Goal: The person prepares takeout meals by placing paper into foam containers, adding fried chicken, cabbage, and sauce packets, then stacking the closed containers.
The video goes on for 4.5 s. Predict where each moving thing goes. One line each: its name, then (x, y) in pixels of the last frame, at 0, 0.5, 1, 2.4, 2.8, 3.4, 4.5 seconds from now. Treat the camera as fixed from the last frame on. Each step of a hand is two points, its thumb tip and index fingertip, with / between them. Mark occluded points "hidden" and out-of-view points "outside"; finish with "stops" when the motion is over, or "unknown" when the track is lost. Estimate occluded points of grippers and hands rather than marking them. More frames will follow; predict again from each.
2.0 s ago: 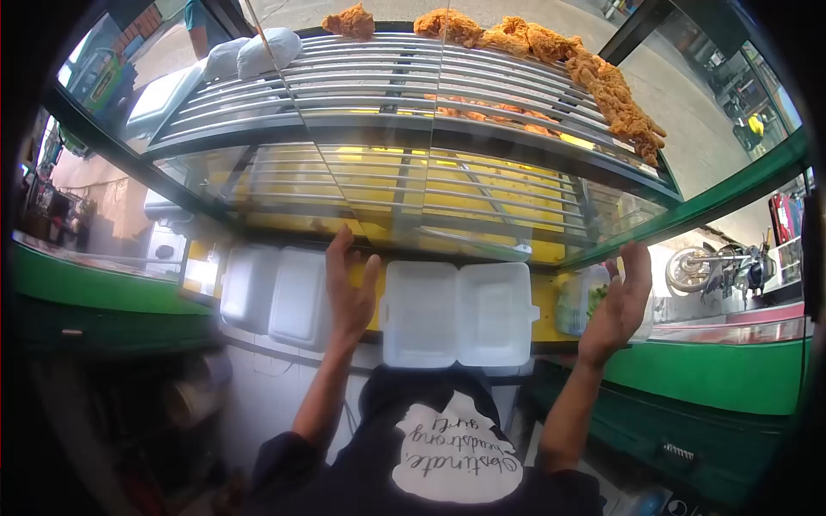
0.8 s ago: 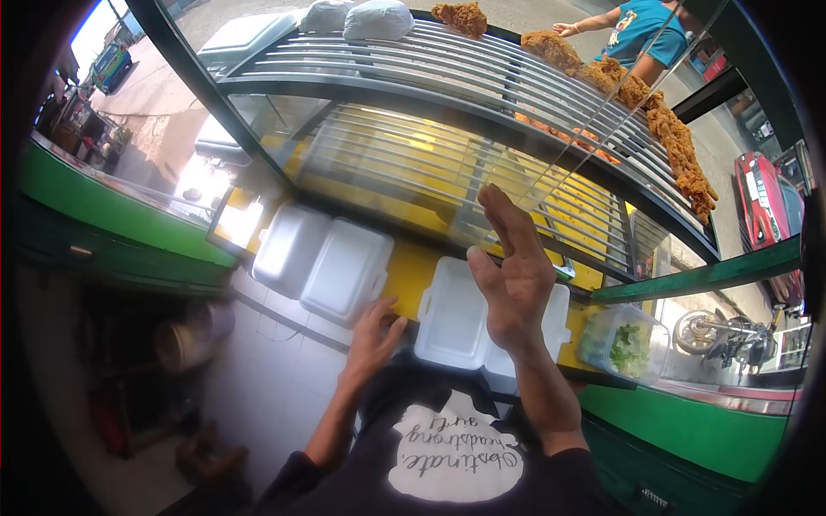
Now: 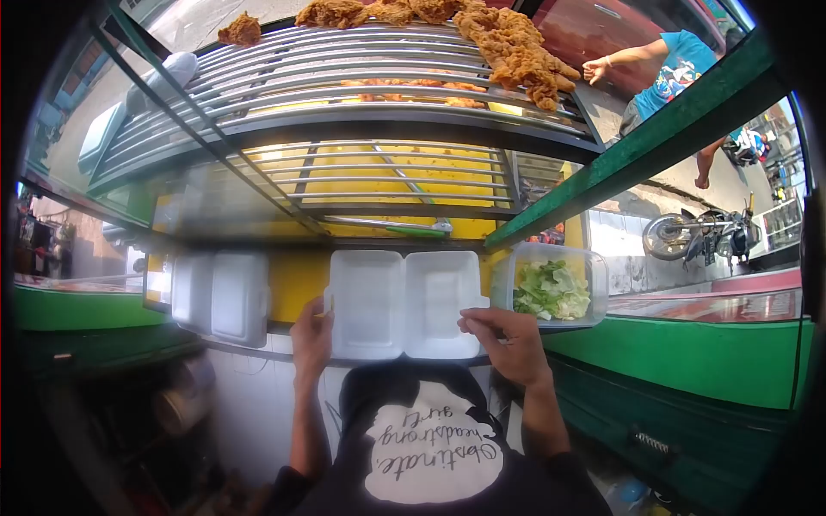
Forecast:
white foam clamshell container: (404, 304) (401, 298) (401, 298) (401, 298) (401, 298) (404, 303) (340, 322)
brown paper sheet: hidden hidden (565, 171) (427, 330) (438, 302) (446, 302) (365, 317)
left hand: (329, 313)/(322, 299) (330, 312)/(311, 296) (327, 322)/(319, 315) (393, 335)/(400, 322) (398, 316)/(421, 309) (430, 321)/(438, 291) (360, 361)/(348, 352)
right hand: (473, 325)/(467, 309) (562, 143)/(567, 113) (571, 143)/(573, 136) (465, 329)/(464, 313) (470, 324)/(460, 312) (468, 326)/(461, 313) (394, 362)/(376, 342)

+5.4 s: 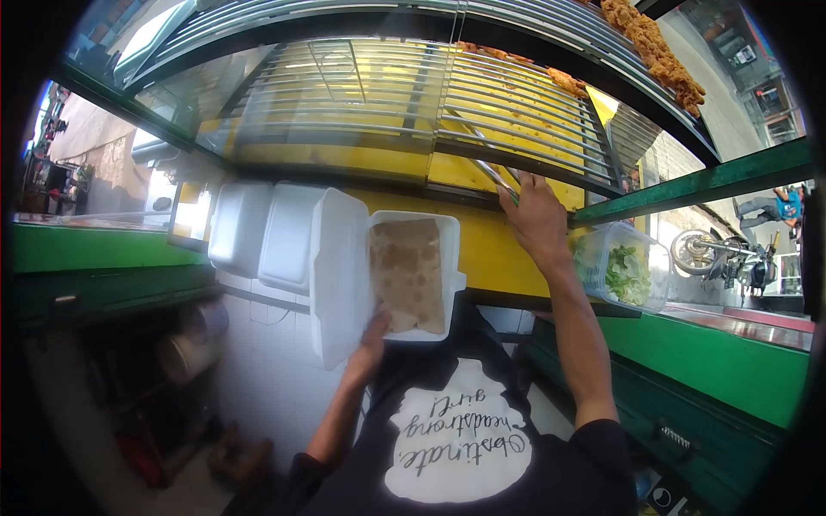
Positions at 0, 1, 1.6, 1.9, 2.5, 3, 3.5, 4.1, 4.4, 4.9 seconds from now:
white foam clamshell container: (381, 277) (360, 262) (329, 253) (347, 244) (370, 246) (347, 241) (339, 246) (314, 258) (320, 250) (356, 255)
brown paper sheet: (408, 275) (404, 268) (392, 260) (412, 267) (423, 278) (416, 274) (418, 277) (408, 273) (401, 275) (403, 287)
metal tongs with green grips: (484, 155) (597, 115) (597, 110) (621, 202) (499, 280) (500, 280) (519, 207) (489, 174) stops
fried chicken piece: (565, 83) (564, 78) (576, 84) (561, 112) (417, 238) (413, 243) (429, 247) (416, 241) (410, 245) (396, 245)
sliding glass door panel: (316, 97) (316, 97) (316, 97) (316, 97) (316, 97) (316, 97) (316, 97) (316, 97) (316, 97) (315, 53)
left hand: (383, 310)/(379, 298) (367, 299)/(376, 296) (364, 307)/(369, 304) (374, 301)/(380, 296) (385, 297)/(388, 294) (379, 295)/(384, 292) (378, 306)/(381, 294) (372, 310)/(372, 292) (365, 314)/(368, 302) (372, 318)/(370, 304)
right hand: (498, 195)/(519, 184) (619, 149)/(628, 136) (620, 135)/(625, 132) (652, 281)/(676, 249) (550, 333)/(552, 291) (545, 328)/(553, 286) (544, 250)/(558, 227) (499, 184)/(512, 144) (472, 191)/(469, 167) (342, 94)/(337, 47)

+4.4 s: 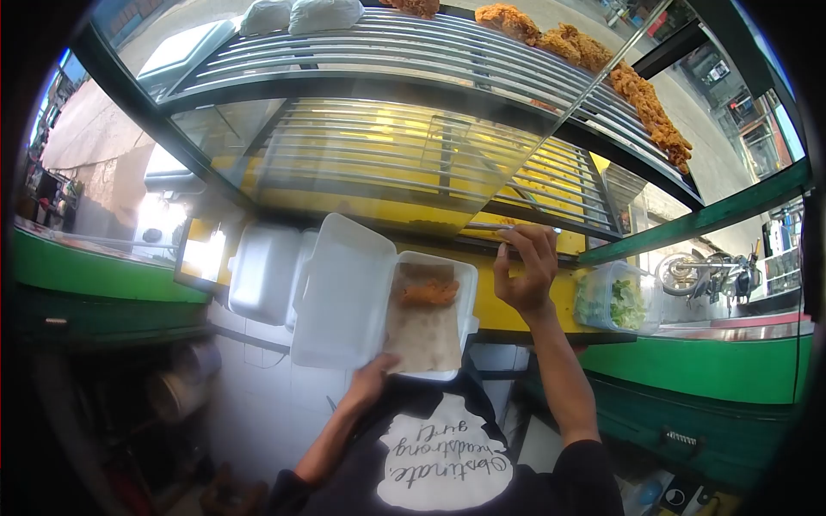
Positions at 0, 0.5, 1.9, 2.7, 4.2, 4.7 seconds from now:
white foam clamshell container: (387, 304) (383, 304) (428, 307) (451, 313) (387, 314) (361, 328)
brown paper sheet: (423, 322) (424, 333) (467, 326) (487, 329) (418, 322) (394, 330)
fried chicken piece: (427, 294) (416, 294) (474, 294) (491, 298) (426, 289) (398, 297)
black and red sauce packet: hidden hidden hidden (606, 229) (442, 322) (420, 329)
sliding glass door panel: (381, 135) (362, 115) (434, 170) (434, 170) (434, 170) (458, 167)
left hand: (391, 360)/(390, 348) (398, 364)/(392, 351) (441, 360)/(439, 352) (467, 368)/(466, 360) (407, 370)/(408, 356) (385, 382)/(381, 357)
right hand: (502, 247)/(502, 227) (422, 162)/(447, 128) (674, 225)/(674, 217) (609, 251)/(604, 244) (494, 293)/(499, 271) (526, 238)/(545, 197)

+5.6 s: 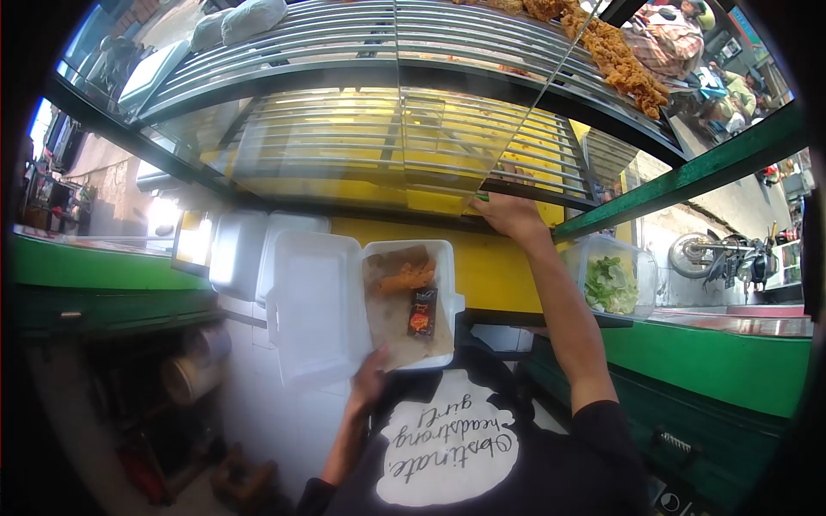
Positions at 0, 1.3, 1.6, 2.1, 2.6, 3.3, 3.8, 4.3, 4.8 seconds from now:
white foam clamshell container: (364, 307) (398, 291) (408, 288) (413, 281) (410, 280) (412, 283) (403, 279) (390, 288) (384, 282)
brown paper sheet: (398, 310) (429, 305) (439, 303) (441, 298) (450, 285) (451, 284) (440, 285) (434, 295) (427, 289)
metal tongs with green grips: (465, 195) (623, 294) (622, 308) (624, 336) (562, 346) (626, 305) (542, 348) (584, 311) (582, 305)
fried chicken piece: (405, 277) (452, 276) (460, 275) (459, 268) (460, 265) (460, 267) (449, 264) (447, 282) (438, 274)
black and red sauce packet: (422, 312) (455, 313) (463, 310) (462, 305) (463, 296) (465, 295) (462, 292) hidden hidden
pale cabbage leaf: hidden hidden (591, 281) (545, 288) (440, 307) (444, 309) (436, 320) (427, 329) (421, 324)
green cabbage leaf: hidden hidden hidden (575, 262) (575, 262) (573, 261) (452, 289) (433, 312) (427, 305)
left hand: (390, 366)/(383, 347) (409, 344)/(407, 334) (417, 348)/(419, 331) (413, 338)/(414, 317) (418, 335)/(407, 307) (423, 333)/(418, 315) (402, 318)/(406, 314) (397, 329)/(401, 320) (388, 325)/(392, 315)
right hand: (469, 197)/(491, 163) (681, 316)/(680, 303) (681, 333)/(683, 311) (675, 349)/(687, 319) (612, 367)/(616, 333) (666, 334)/(673, 308) (596, 379)/(599, 344) (634, 323)/(637, 299) (635, 325)/(636, 303)

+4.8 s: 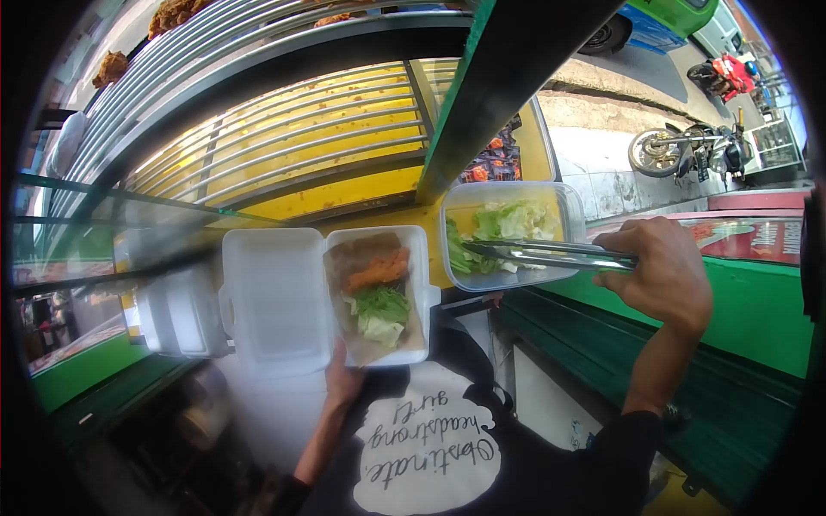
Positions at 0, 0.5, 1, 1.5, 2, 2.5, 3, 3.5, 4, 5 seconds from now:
white foam clamshell container: (325, 298) (333, 290) (321, 293) (294, 319) (288, 323) (271, 336) (282, 323) (308, 302) (318, 290) (348, 292)
brown paper sheet: (372, 289) (376, 281) (359, 283) (330, 304) (324, 305) (305, 316) (321, 307) (352, 294) (357, 278) hidden
metal tongs with green grips: (549, 254) (473, 320) (464, 294) (324, 210) (328, 192) (321, 195) (311, 199) (293, 209) stops
fried chicken piece: (378, 270) (381, 262) (363, 260) (327, 284) (318, 286) (298, 296) (315, 285) (350, 271) (358, 261) hidden
pale cabbage leaf: (378, 328) (382, 321) (371, 320) (343, 340) (337, 340) (320, 348) (334, 341) (358, 331) (365, 317) hidden
green cabbage leaf: (382, 303) (379, 294) (370, 292) (339, 313) (331, 314) (314, 320) (328, 314) (354, 302) (363, 289) hidden
green cabbage leaf: (467, 253) (368, 303) (386, 289) (355, 308) (349, 308) (332, 314) (346, 307) (374, 299) (380, 287) hidden
sliding glass door panel: (142, 230) (142, 230) (142, 230) (142, 230) (142, 230) (149, 214) (225, 154) (334, 121) stops
left hand: (341, 341)/(348, 327) (344, 338)/(356, 331) (324, 332)/(344, 323) (329, 362)/(314, 343) (326, 367)/(308, 347) (286, 370)/(297, 352) (324, 371)/(304, 344) (320, 346)/(330, 332) (333, 330)/(348, 326) (338, 297)/(295, 259)
right hand: (608, 277)/(604, 248) (541, 352)/(540, 312) (531, 343)/(537, 301) (355, 234)/(357, 201) (336, 181)/(340, 153) (187, 246)/(151, 240) (199, 204)/(181, 221) (425, 126)/(431, 133) (402, 277)/(398, 274) (395, 276)/(389, 274)

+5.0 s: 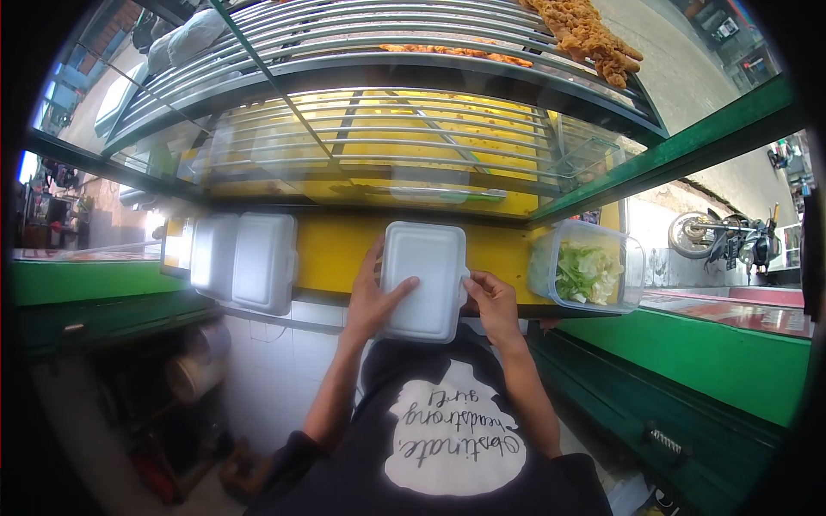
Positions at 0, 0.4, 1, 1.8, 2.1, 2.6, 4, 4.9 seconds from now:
white foam clamshell container: (423, 281) (427, 283) (429, 294) (322, 366) (296, 368) (215, 320) (210, 146) (218, 153)
left hand: (416, 282)/(381, 238) (418, 285)/(392, 241) (360, 323)/(348, 310) (243, 409)/(256, 391) (213, 400)/(230, 385) (125, 347)/(137, 320) (131, 207)/(126, 174) (245, 270)/(257, 259)
right hand: (469, 279)/(462, 276) (471, 271)/(471, 257) (433, 290)/(454, 262) (289, 372)/(271, 325) (250, 369)/(237, 323) (171, 307)/(189, 264) (137, 199)/(135, 173) (246, 294)/(239, 242)

